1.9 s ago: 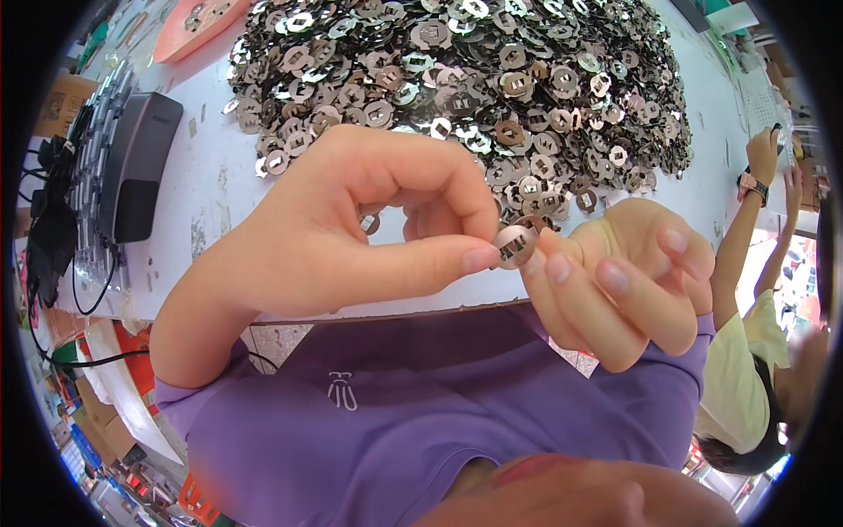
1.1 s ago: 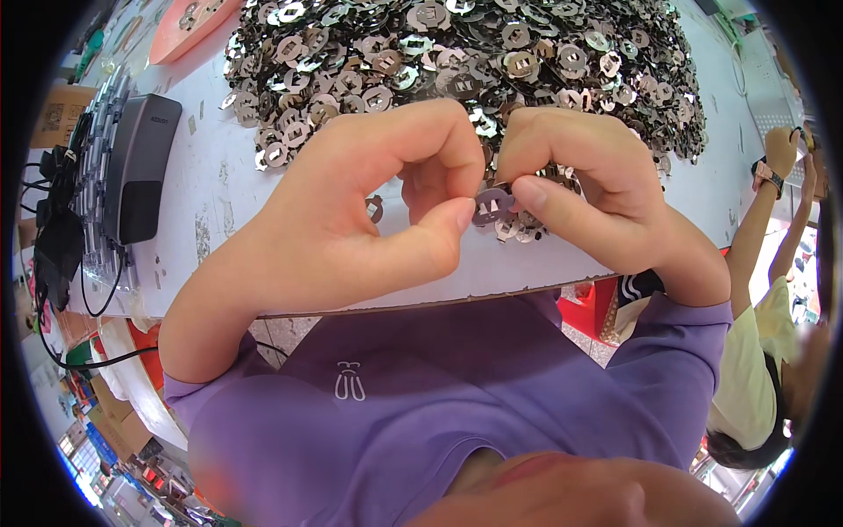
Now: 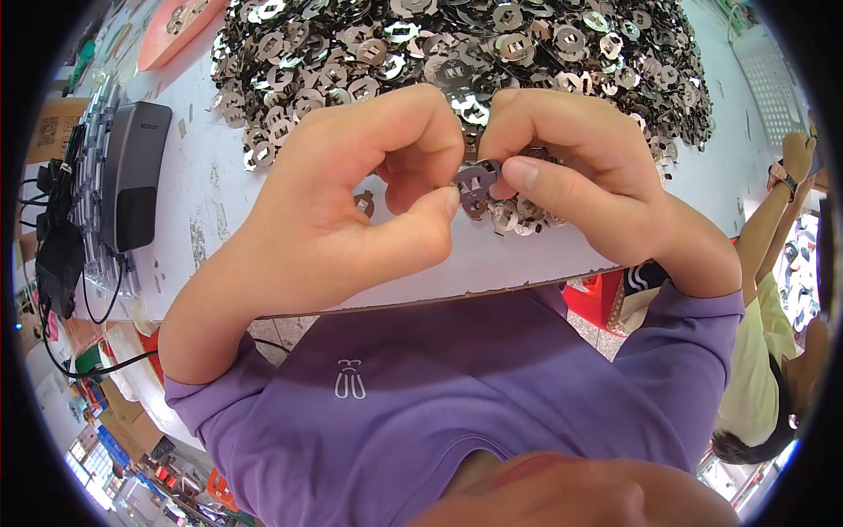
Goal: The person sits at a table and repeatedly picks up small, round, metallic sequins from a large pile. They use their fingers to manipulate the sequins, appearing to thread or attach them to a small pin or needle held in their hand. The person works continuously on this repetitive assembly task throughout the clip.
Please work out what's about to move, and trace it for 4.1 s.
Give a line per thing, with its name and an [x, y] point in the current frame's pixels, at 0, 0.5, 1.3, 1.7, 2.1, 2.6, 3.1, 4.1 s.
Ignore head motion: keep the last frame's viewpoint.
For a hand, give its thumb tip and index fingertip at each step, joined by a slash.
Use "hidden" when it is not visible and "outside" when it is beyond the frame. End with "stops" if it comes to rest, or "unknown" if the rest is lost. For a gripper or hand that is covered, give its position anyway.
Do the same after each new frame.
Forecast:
round slotted metal disc: [476, 183] [483, 226] [482, 240] [483, 248] [485, 244] [483, 242] [485, 241] [488, 225]
left hand: [436, 218]/[420, 186] [451, 259]/[436, 229] [435, 277]/[422, 238] [433, 287]/[427, 242] [441, 287]/[429, 240] [448, 287]/[428, 238] [442, 282]/[426, 237] [454, 237]/[438, 218]
right hand: [510, 175]/[497, 179] [522, 214]/[525, 212] [522, 232]/[530, 225] [525, 237]/[531, 232] [524, 238]/[532, 234] [525, 238]/[530, 237] [525, 234]/[528, 232] [531, 214]/[535, 213]

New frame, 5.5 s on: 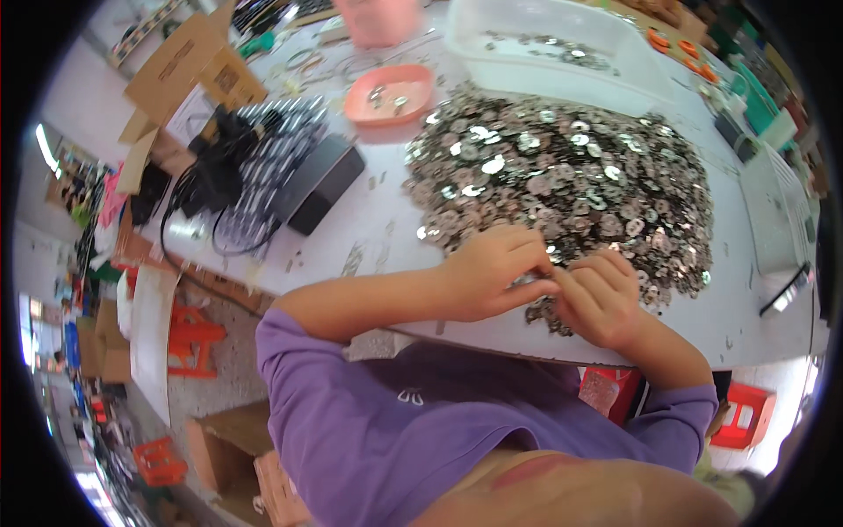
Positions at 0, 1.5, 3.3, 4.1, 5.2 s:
round slotted metal disc: hidden [553, 283] [555, 285] [557, 279] [555, 264]
left hand: [546, 294]/[544, 271] [534, 298]/[558, 269] [523, 289]/[545, 267] [538, 278]/[550, 265] [539, 269]/[548, 258]
right hand: [564, 286]/[562, 270] [547, 303]/[567, 272] [545, 300]/[566, 278] [547, 291]/[569, 276] [566, 296]/[565, 273]

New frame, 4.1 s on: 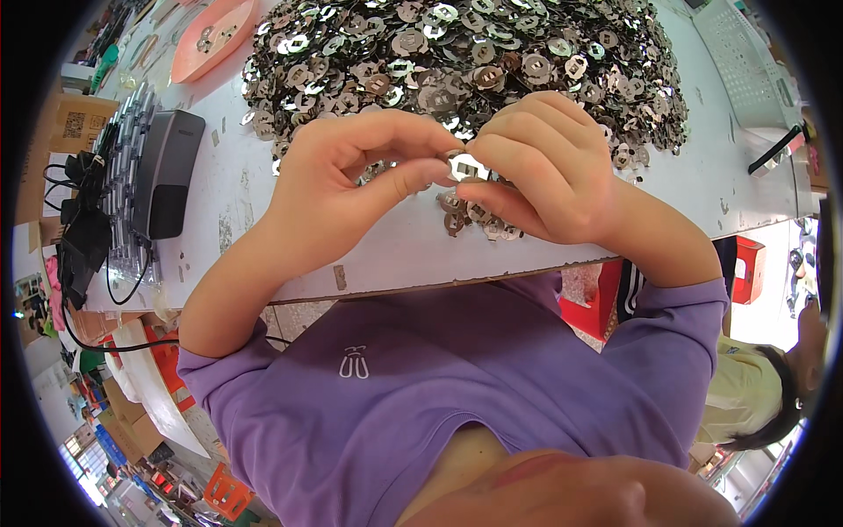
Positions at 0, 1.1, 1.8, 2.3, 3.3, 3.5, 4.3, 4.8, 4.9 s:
round slotted metal disc: [466, 167] [456, 146] [427, 138] [467, 150] hidden hidden hidden hidden hidden
left hand: [434, 175]/[449, 150] [434, 161]/[439, 142] [404, 138]/[406, 123] [406, 169]/[421, 157] [410, 171]/[436, 162] [383, 160]/[415, 149] [404, 174]/[416, 155] [371, 126]/[378, 100] [360, 112]/[371, 89]
right hand: [457, 190]/[483, 159] [491, 187]/[474, 156] [465, 183]/[486, 164] [477, 158]/[485, 144] outside outside [436, 164]/[442, 144] [431, 174]/[456, 150] [431, 168]/[454, 148]

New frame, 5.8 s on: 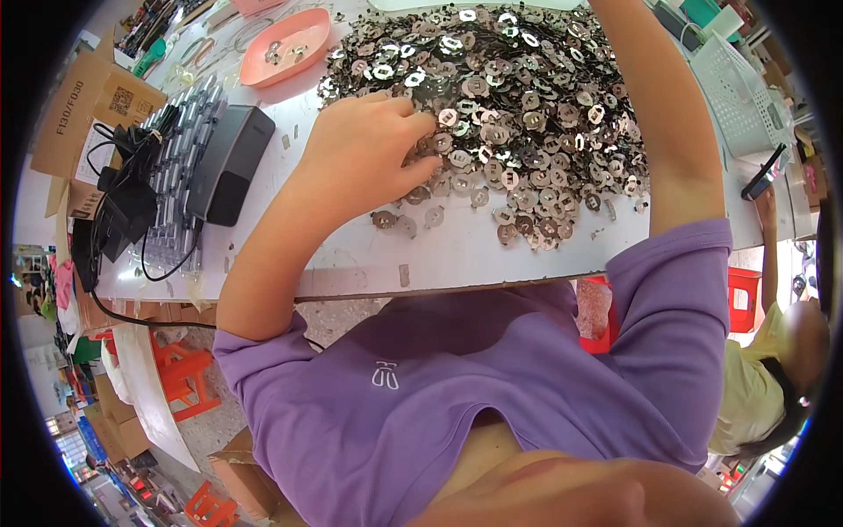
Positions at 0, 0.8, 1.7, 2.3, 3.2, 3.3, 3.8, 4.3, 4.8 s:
round slotted metal disc: hidden [453, 144] [485, 175] [473, 186] [258, 40] hidden hidden hidden hidden
left hand: [426, 155]/[415, 133] [445, 151]/[435, 143] [458, 176]/[475, 164] [457, 180]/[473, 165] [265, 40]/[253, 40] [251, 43]/[240, 43] [389, 159]/[379, 139] [405, 149]/[396, 146] [426, 152]/[417, 148]
right hand: outside [500, 164]/[500, 139] [492, 190]/[496, 171] [489, 197]/[493, 177] [514, 169]/[509, 154] [520, 162]/[513, 145] [508, 167]/[512, 149] [508, 152]/[505, 138] [495, 172]/[477, 154]

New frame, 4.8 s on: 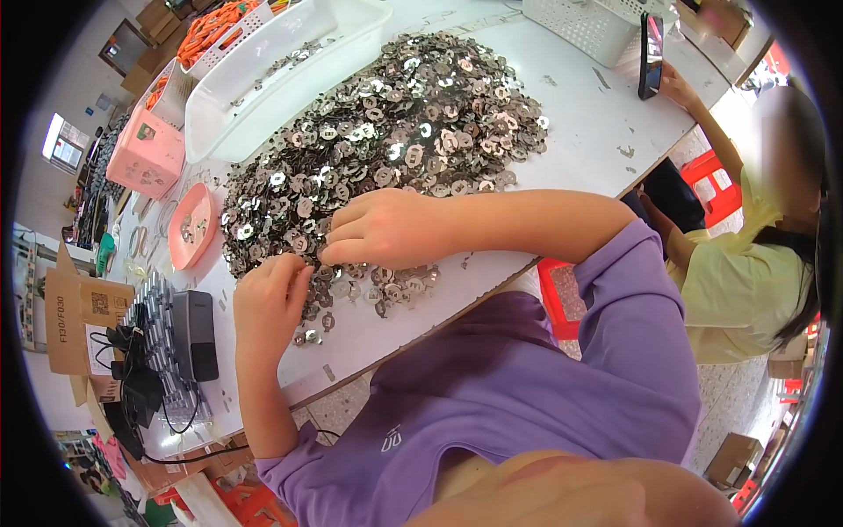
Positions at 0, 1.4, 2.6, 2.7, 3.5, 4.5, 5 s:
round slotted metal disc: hidden [344, 261] [345, 272] [343, 270] [294, 277] hidden hidden
left hand: [307, 270]/[299, 272] [346, 274]/[337, 265] [342, 280]/[333, 276] [340, 280]/[332, 276] [263, 276]/[284, 275] [197, 207]/[195, 201] [240, 219]/[234, 210]
right hand: [360, 260]/[334, 257] [355, 257]/[339, 252] [355, 270]/[338, 264] [356, 272]/[336, 264] [350, 290]/[323, 274] [372, 258]/[365, 254] [355, 201]/[344, 193]

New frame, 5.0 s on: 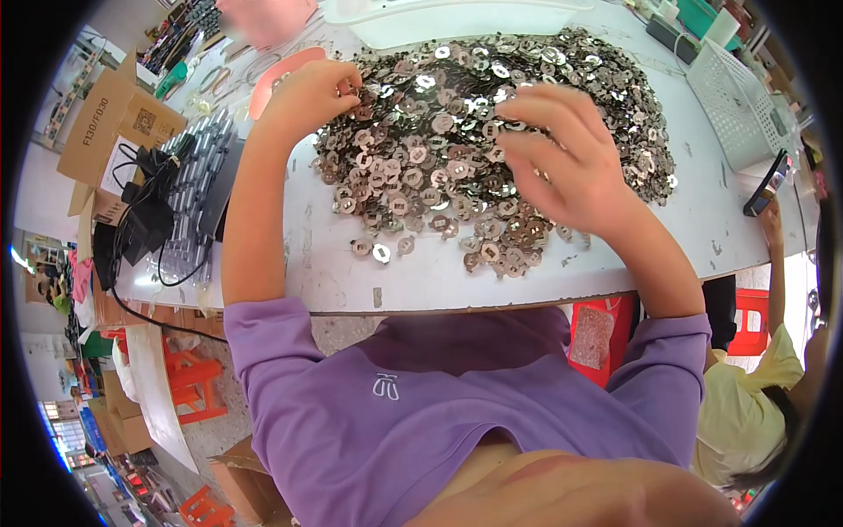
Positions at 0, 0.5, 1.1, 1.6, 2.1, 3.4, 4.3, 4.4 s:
left hand: [353, 98]/[351, 87] [391, 118]/[381, 91] [461, 183]/[458, 174] [459, 158]/[461, 177] [428, 194]/[431, 188] [459, 219]/[472, 206] [461, 239]/[473, 221] [459, 234]/[473, 219]
right hand: [514, 146]/[515, 132] [511, 68]/[518, 63] [480, 179]/[483, 169] [492, 175]/[477, 163] outside [492, 223]/[492, 212] outside outside

